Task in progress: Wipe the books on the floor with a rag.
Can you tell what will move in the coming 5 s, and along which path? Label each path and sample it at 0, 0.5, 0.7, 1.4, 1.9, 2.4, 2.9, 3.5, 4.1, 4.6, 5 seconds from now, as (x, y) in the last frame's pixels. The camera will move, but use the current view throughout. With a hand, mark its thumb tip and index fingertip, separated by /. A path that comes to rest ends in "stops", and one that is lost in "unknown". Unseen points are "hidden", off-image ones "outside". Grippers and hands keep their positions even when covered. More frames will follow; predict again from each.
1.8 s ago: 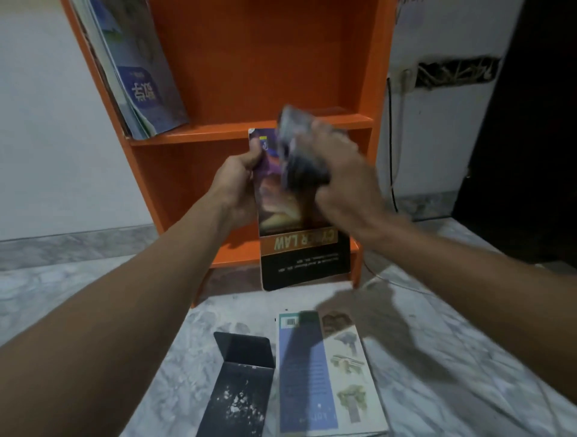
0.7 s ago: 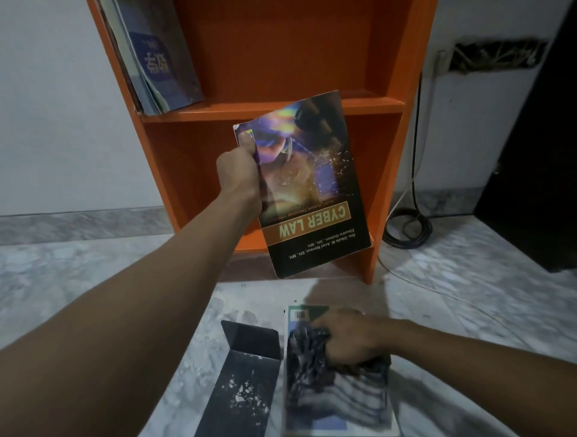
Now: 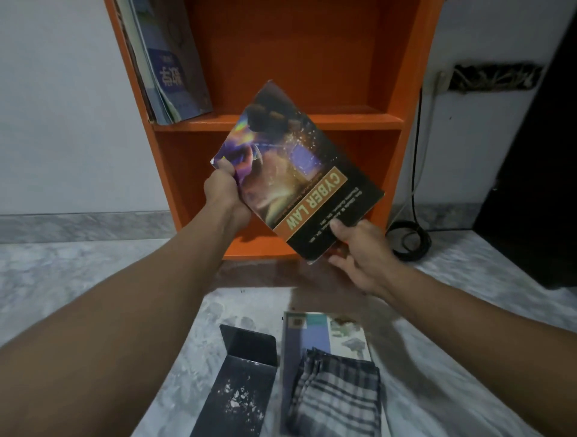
black Cyber Law book: (294, 176) (316, 207) (307, 182) (222, 111) (177, 10) (218, 30) (180, 27) (176, 27) (175, 23) (179, 71) (179, 71)
left hand: (229, 159)/(244, 160) (292, 220)/(293, 213) (290, 196)/(291, 192) (201, 155)/(201, 149) (164, 66)/(160, 70) (194, 64)/(195, 67) (158, 66)/(144, 59) (158, 70)/(148, 75) (161, 86)/(154, 92) (227, 201)/(223, 203) (313, 296)/(308, 292)
right hand: (326, 225)/(325, 217) (325, 152)/(317, 144) (330, 130)/(350, 79) (281, 147)/(274, 139) (241, 47)/(250, 40) (251, 66)/(252, 68) (202, 67)/(198, 64) (194, 89)/(197, 69) (191, 96)/(187, 80) (248, 201)/(246, 208) (348, 310)/(353, 302)

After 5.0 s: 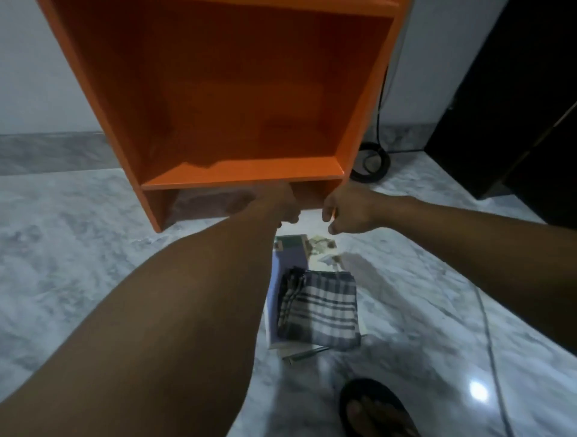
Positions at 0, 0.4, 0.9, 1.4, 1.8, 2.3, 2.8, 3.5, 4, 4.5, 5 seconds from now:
blue and green kolam hias book: (308, 275) (308, 275) (312, 288) (322, 261) (366, 174) (343, 130) (347, 139) (329, 152) (319, 136) (329, 126) (375, 94)
gray plaid rag: (320, 308) (318, 319) (321, 273) (338, 249) (372, 136) (318, 256) (294, 254) (322, 175) (337, 236) (303, 280) (351, 130)
left hand: (293, 218)/(287, 216) (280, 246)/(267, 233) (276, 246)/(263, 239) (306, 208)/(301, 217) (316, 116)/(320, 124) (272, 50)/(288, 72) (266, 41)/(290, 82) (255, 67)/(281, 86) (228, 49)/(258, 63) (245, 24)/(274, 45) (342, 42)/(347, 41)
right hand: (331, 229)/(334, 221) (318, 331)/(311, 286) (311, 275)/(322, 258) (328, 243)/(331, 238) (364, 127)/(366, 111) (337, 237)/(314, 235) (312, 258)/(285, 244) (337, 177)/(323, 144) (357, 234)/(341, 222) (312, 273)/(300, 271) (394, 85)/(363, 106)

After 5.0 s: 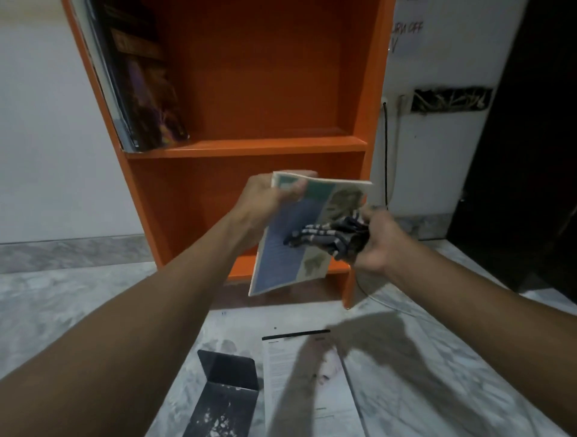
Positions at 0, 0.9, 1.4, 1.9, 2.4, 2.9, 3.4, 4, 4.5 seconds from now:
blue and green kolam hias book: (302, 232) (306, 252) (299, 267) (309, 265) (292, 254) (289, 248) (288, 258) (261, 239) (187, 123)
gray plaid rag: (334, 236) (385, 283) (324, 236) (325, 177) (314, 254) (301, 398) (319, 418) (286, 395) (286, 395)
left hand: (304, 183)/(312, 180) (261, 194)/(276, 204) (272, 192)/(281, 209) (271, 189)/(291, 209) (243, 182)/(268, 188) (252, 182)/(265, 192) (237, 194)/(240, 206) (197, 172)/(213, 187) (149, 163)/(159, 172)
right hand: (359, 203)/(331, 222) (359, 275)/(346, 268) (328, 246)/(312, 216) (343, 198)/(321, 158) (344, 236)/(307, 228) (308, 383)/(282, 391) (313, 381)/(291, 352) (279, 246)/(295, 252) (237, 154)/(239, 146)

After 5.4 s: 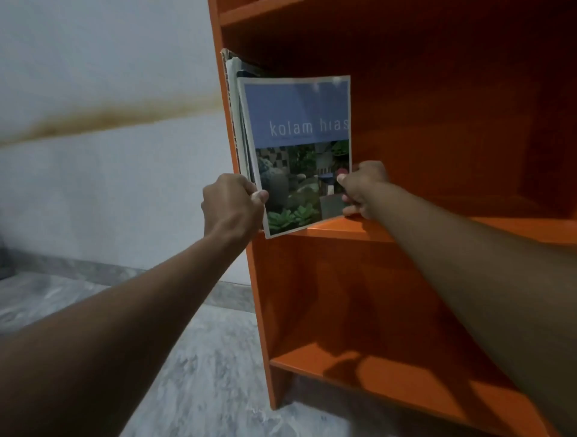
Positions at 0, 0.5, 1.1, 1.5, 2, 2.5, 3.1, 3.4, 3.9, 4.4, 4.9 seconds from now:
blue and green kolam hias book: (300, 155) (283, 157) stops
left hand: (265, 184)/(263, 194) (260, 190)/(259, 194) (265, 194)/(263, 206) (268, 206)/(268, 216) (355, 384)/(353, 394) outside outside unknown
right hand: (338, 177)/(345, 172) (304, 192)/(313, 181) (295, 203)/(300, 184) (304, 211)/(302, 196) (401, 411)/(395, 422) outside outside outside outside outside outside/(542, 354)

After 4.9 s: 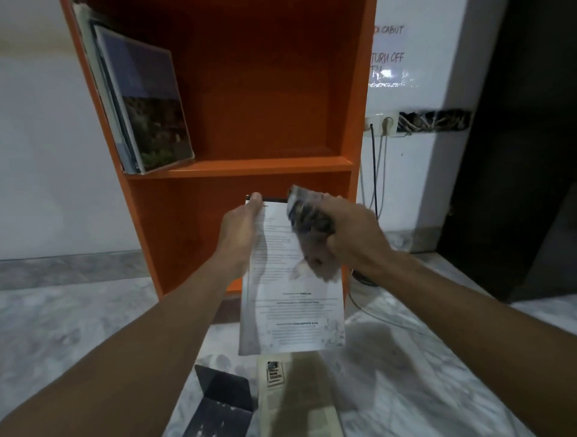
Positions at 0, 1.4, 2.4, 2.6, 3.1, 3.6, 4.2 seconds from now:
white Allah Mengajariku book: (293, 275) (258, 272) (275, 260) (279, 258) (289, 268) (284, 273) (286, 276)
gray plaid rag: (309, 216) (284, 392) (274, 264) (272, 267) (345, 240) (333, 204) (315, 202)
left hand: (259, 195)/(273, 216) (227, 195)/(243, 213) (235, 184)/(231, 201) (243, 194)/(231, 204) (251, 206)/(242, 229) (255, 189)/(262, 218) (251, 194)/(252, 225)
right hand: (321, 224)/(305, 206) (292, 392)/(269, 392) (277, 284)/(278, 249) (260, 303)/(291, 246) (315, 273)/(319, 264) (339, 217)/(333, 207) (329, 216)/(314, 184)

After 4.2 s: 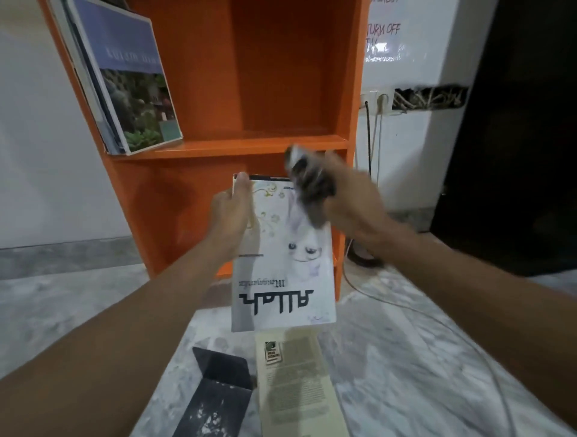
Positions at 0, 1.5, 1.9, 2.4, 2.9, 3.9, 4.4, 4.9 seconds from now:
white Allah Mengajariku book: (283, 252) (259, 241) (253, 234) (250, 255) (245, 245) (304, 216) (246, 149) (158, 76)
gray plaid rag: (310, 178) (267, 312) (297, 249) (312, 423) (310, 412) (310, 412) hidden hidden
left hand: (244, 173)/(245, 205) (210, 166)/(221, 186) (187, 170)/(208, 196) (180, 193)/(199, 213) (168, 217)/(183, 230) (274, 243)/(272, 230) (215, 173)/(213, 167) (141, 110)/(141, 126)
right hand: (325, 194)/(309, 161) (298, 308)/(269, 303) (316, 278)/(279, 253) (316, 412)/(307, 401) (280, 264)/(279, 260) (312, 156)/(308, 144) (257, 204)/(267, 191) (203, 115)/(201, 107)

